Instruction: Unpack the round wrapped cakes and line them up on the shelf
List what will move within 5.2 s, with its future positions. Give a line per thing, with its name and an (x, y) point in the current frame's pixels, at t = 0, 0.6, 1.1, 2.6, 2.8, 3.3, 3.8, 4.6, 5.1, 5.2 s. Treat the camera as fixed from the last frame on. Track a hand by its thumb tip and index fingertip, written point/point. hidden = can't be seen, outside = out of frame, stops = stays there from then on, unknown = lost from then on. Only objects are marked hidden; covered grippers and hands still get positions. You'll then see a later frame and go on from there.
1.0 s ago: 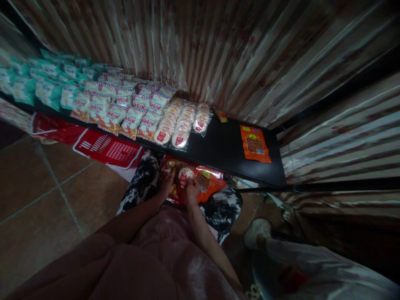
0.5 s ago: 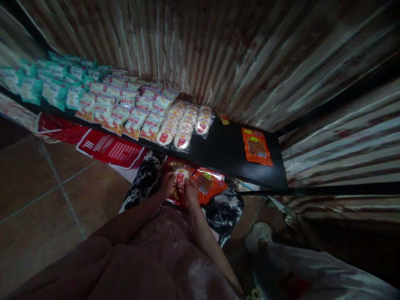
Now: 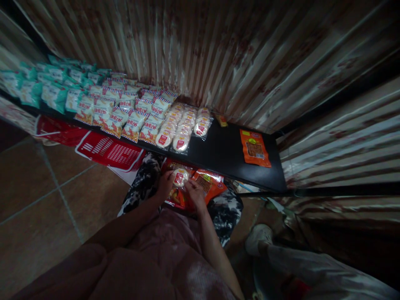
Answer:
round wrapped cake with red label: (180, 178) (183, 175) (186, 174) (180, 172) (181, 172) (183, 175) (187, 173) (193, 166) (200, 156) (201, 154)
left hand: (175, 175)/(175, 173) (176, 173)/(177, 170) (177, 174)/(176, 170) (182, 177)/(180, 174) (181, 172)/(182, 171) (183, 171)/(186, 172) unknown
right hand: (185, 181)/(184, 181) (184, 182)/(185, 176) (189, 179)/(191, 173) (186, 184)/(183, 178) (188, 183)/(185, 180) (187, 181)/(186, 176) (185, 179)/(189, 172) (201, 170)/(199, 168) (207, 160)/(205, 159) (208, 158)/(206, 157)

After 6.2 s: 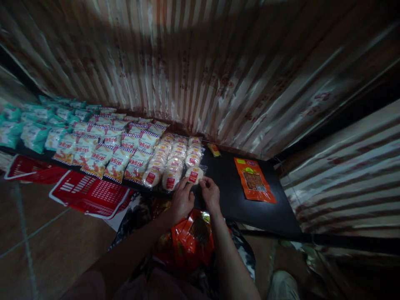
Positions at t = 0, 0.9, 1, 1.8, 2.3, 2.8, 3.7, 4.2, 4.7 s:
round wrapped cake with red label: (194, 175) (193, 169) (193, 169) (193, 170) (194, 169) stops
left hand: (190, 193)/(194, 184) (190, 186)/(195, 177) (190, 185)/(195, 175) (190, 182)/(193, 175) (190, 181)/(192, 174) (185, 180)/(189, 172) (147, 173)/(144, 160) (123, 168)/(115, 157) (114, 165)/(106, 155)
right hand: (201, 180)/(200, 179) (199, 172)/(199, 172) (199, 172)/(199, 172) (197, 171)/(200, 169) (195, 170)/(200, 169) (195, 170)/(202, 167) (172, 180)/(176, 165) stops

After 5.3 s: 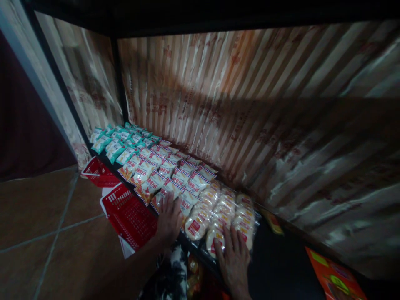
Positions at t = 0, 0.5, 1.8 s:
left hand: (178, 213)/(180, 198) (218, 263)/(225, 243) (221, 263)/(227, 245)
right hand: (216, 244)/(223, 226) (219, 244)/(223, 228) (233, 240)/(237, 230)

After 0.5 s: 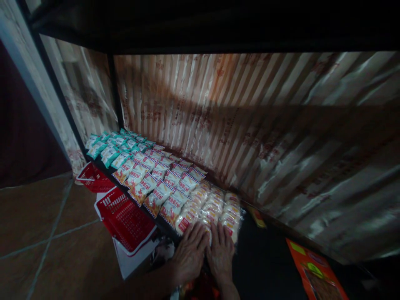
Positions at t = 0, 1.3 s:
right hand: (208, 238)/(212, 224) (220, 233)/(224, 225)

